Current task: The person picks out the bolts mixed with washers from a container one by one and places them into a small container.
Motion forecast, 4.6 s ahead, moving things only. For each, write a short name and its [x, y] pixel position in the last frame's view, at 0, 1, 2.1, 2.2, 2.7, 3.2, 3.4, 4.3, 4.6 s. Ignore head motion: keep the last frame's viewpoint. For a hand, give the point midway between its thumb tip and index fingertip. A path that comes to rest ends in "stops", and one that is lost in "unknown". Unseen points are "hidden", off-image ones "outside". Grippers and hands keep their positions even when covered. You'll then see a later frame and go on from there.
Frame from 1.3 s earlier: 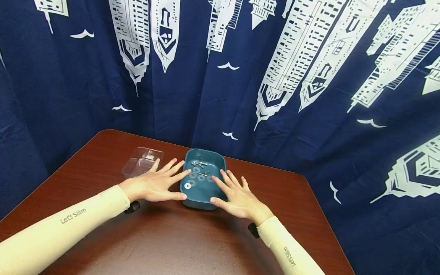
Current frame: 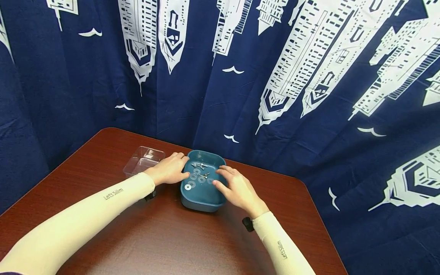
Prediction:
right hand: [219, 177] [217, 164] [209, 152] [208, 153] [208, 151] [208, 155] [208, 157] [208, 163] [207, 166]

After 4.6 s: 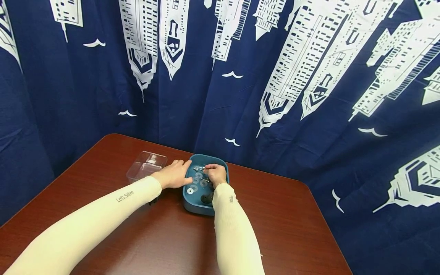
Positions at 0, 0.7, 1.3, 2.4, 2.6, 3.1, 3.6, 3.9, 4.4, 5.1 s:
small silver bolt: [201, 168] [201, 168] [201, 168] [203, 169] [203, 169] [203, 169] [205, 167] [205, 165] [204, 162] [199, 159]
left hand: [196, 170] [196, 170] [196, 170] [196, 171] [196, 171] [196, 171] [196, 171] [196, 171] [195, 168] [181, 164]
right hand: [209, 170] [209, 172] [209, 172] [210, 171] [210, 171] [210, 169] [211, 167] [211, 165] [210, 162] [205, 159]

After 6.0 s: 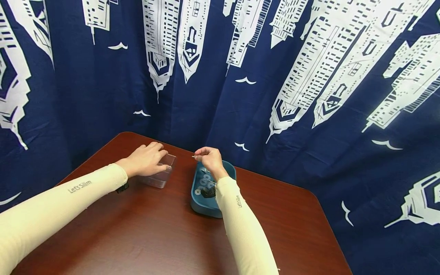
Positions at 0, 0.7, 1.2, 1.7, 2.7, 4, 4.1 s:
small silver bolt: [194, 157] [181, 154] [173, 155] [168, 157] [168, 157] [163, 173] [163, 173]
left hand: [171, 160] [158, 156] stops
right hand: [199, 157] [187, 155] [179, 155] [174, 157] stops

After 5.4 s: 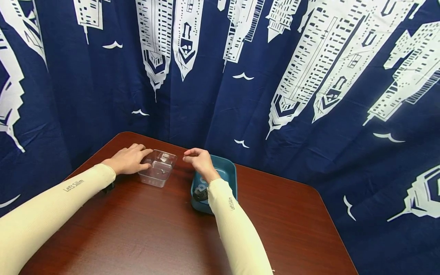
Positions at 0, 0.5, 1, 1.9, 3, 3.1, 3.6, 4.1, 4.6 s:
left hand: [156, 158] [156, 158] [158, 156] [183, 157] [206, 167] [206, 168] stops
right hand: [188, 157] [202, 160] [211, 161] [218, 162] [219, 164] [219, 164] [216, 171] [215, 175] [217, 175]

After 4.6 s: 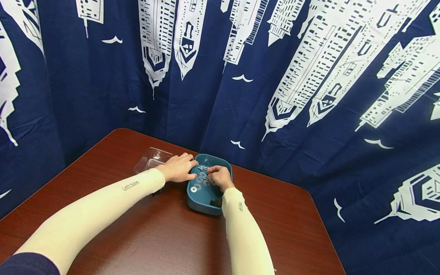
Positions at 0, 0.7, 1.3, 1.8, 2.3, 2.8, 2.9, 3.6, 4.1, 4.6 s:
small silver bolt: [209, 180] [209, 180] [209, 180] [208, 179] [207, 179] [206, 179] [206, 179] [207, 174] [207, 168] [206, 165]
right hand: [213, 175] [212, 176] [210, 178] [210, 179] [210, 179] [211, 179] [211, 179] [212, 174] [212, 168] [211, 164]

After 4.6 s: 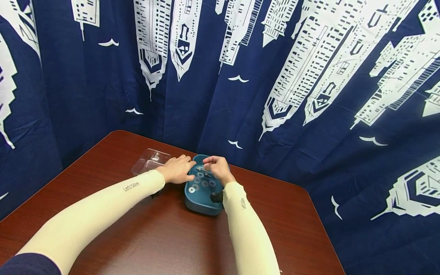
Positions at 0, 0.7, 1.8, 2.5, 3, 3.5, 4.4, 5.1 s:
small silver bolt: [203, 165] [200, 161] [189, 158] [182, 157] [177, 157] [173, 157] [166, 157] [160, 159]
left hand: [199, 170] [196, 168] [180, 161] [166, 156] [158, 155] [153, 156] [147, 159] [147, 159]
right hand: [209, 165] [205, 160] [194, 158] [187, 157] [182, 157] [178, 157] [172, 157] [165, 158]

